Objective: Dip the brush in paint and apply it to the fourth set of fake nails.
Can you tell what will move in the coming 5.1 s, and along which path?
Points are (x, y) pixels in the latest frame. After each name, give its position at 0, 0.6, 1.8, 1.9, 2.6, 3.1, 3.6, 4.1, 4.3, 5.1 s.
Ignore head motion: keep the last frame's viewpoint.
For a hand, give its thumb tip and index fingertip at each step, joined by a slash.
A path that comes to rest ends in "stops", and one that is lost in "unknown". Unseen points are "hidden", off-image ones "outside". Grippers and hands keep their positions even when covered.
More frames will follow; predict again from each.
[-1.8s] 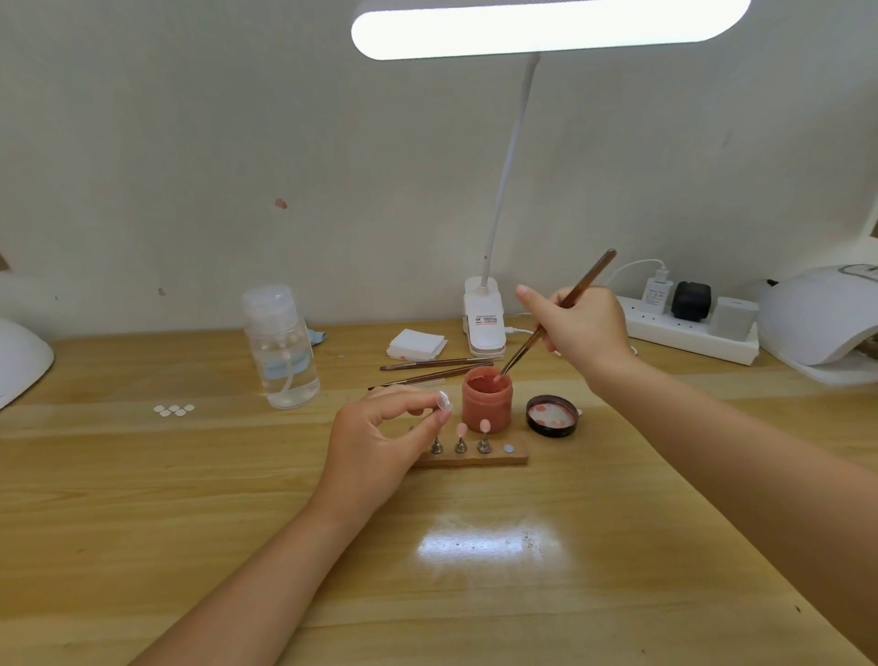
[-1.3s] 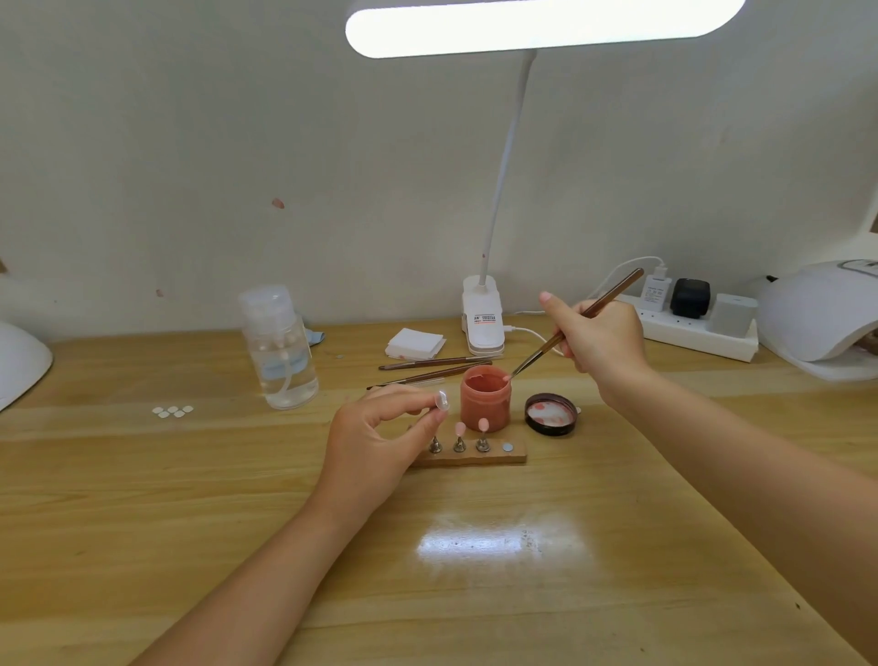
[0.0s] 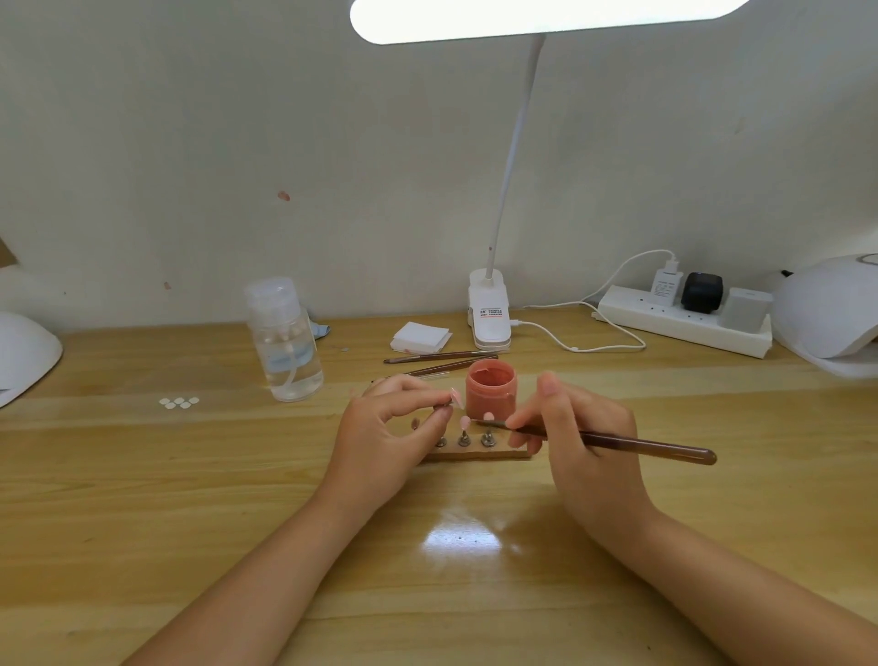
brown-handled nail brush: (590, 438) (567, 429) (584, 432) (567, 430) (583, 438) (566, 437) (561, 435) (558, 442) (582, 447) (580, 441)
left hand: (450, 409)/(466, 390) (454, 409)/(467, 389) (456, 407)/(469, 389) (456, 407)/(467, 388) (459, 414)/(459, 409) (465, 410)/(463, 405) (464, 408)/(461, 407) (460, 412)/(457, 407) stops
right hand: (542, 373)/(506, 419) (523, 366)/(484, 401) (537, 368)/(494, 416) (525, 366)/(484, 409) (532, 368)/(495, 410) (526, 372)/(482, 407) (522, 369)/(480, 405) (516, 377)/(477, 416) (535, 378)/(490, 433) (534, 380)/(489, 432)

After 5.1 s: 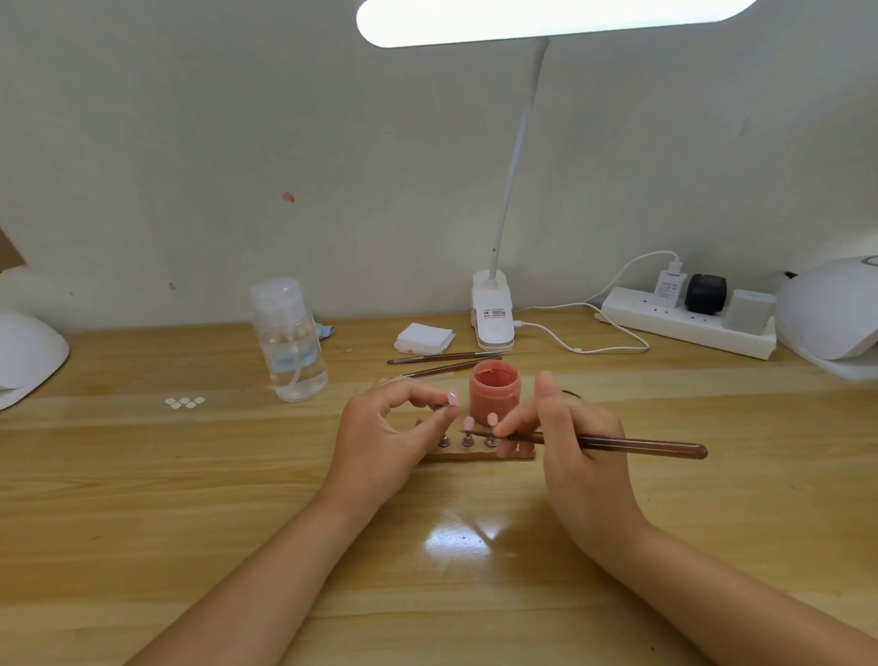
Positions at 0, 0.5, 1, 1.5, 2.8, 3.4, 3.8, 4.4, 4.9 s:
brown-handled nail brush: (584, 441) (588, 444) (586, 438) (568, 430) (522, 331) (582, 316) (618, 315) (572, 425) (570, 421)
right hand: (538, 381)/(494, 432) (541, 375)/(494, 430) (536, 372)/(491, 422) (524, 364)/(484, 400) (469, 332)/(506, 358) (543, 291)/(562, 331) (578, 280)/(584, 331) (520, 361)/(487, 396) (526, 358)/(486, 400)

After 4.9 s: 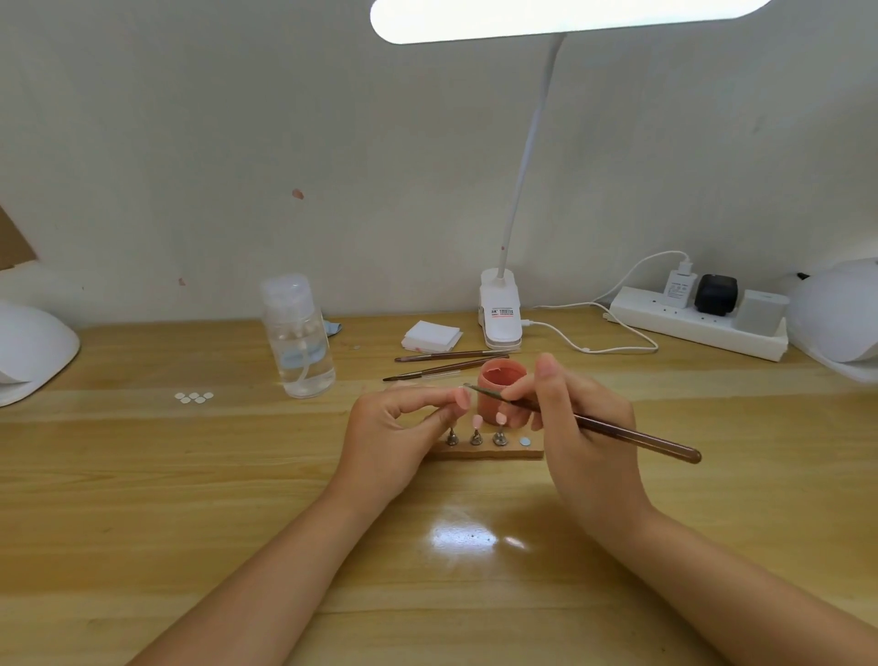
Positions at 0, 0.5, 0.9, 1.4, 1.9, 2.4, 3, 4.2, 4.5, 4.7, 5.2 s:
brown-handled nail brush: (582, 420) (597, 428) (595, 427) (601, 435) (598, 428) (574, 426) (586, 437) (584, 419) (587, 416) (594, 430) (598, 439)
right hand: (538, 357)/(497, 399) (545, 354)/(508, 416) (544, 356)/(506, 418) (539, 365)/(509, 424) (547, 363)/(507, 408) (524, 362)/(492, 401) (539, 372)/(503, 420) (544, 359)/(503, 404) (549, 356)/(504, 397) (542, 357)/(508, 423) (545, 370)/(505, 419)

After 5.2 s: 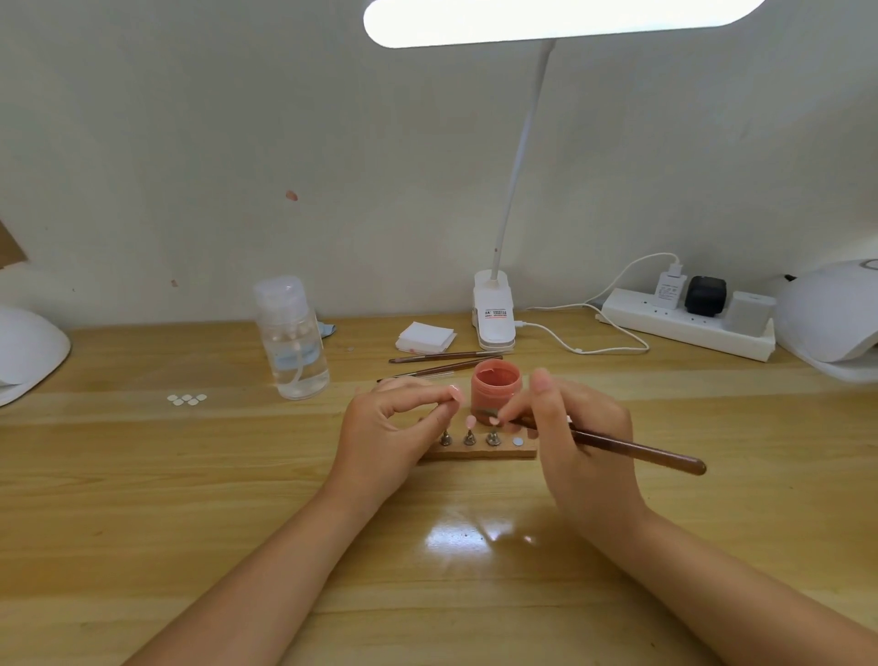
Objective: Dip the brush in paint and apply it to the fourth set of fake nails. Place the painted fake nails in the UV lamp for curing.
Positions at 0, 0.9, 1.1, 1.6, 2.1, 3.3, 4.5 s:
brown-handled nail brush: (589, 438) (550, 410) (540, 413) (563, 407) (579, 415) (548, 450) (575, 452)
fake nail on small metal stand: (454, 395) (465, 401) (472, 406) (498, 398) (521, 428) (497, 369) (791, 356)
wooden holder with fake nails: (469, 444) (469, 444) (469, 444) (469, 444) (469, 443) (451, 395) (724, 374)
left hand: (455, 404)/(464, 393) (476, 412)/(482, 376) (483, 416)/(488, 378) (488, 429)/(490, 382) (466, 452)/(451, 368) (445, 411)/(417, 347) (708, 388)/(696, 329)
right hand: (536, 370)/(497, 419) (464, 417)/(499, 371) (463, 432)/(489, 379) (486, 408)/(506, 375) (513, 429)/(530, 394) (559, 440)/(536, 431) (822, 402)/(785, 360)

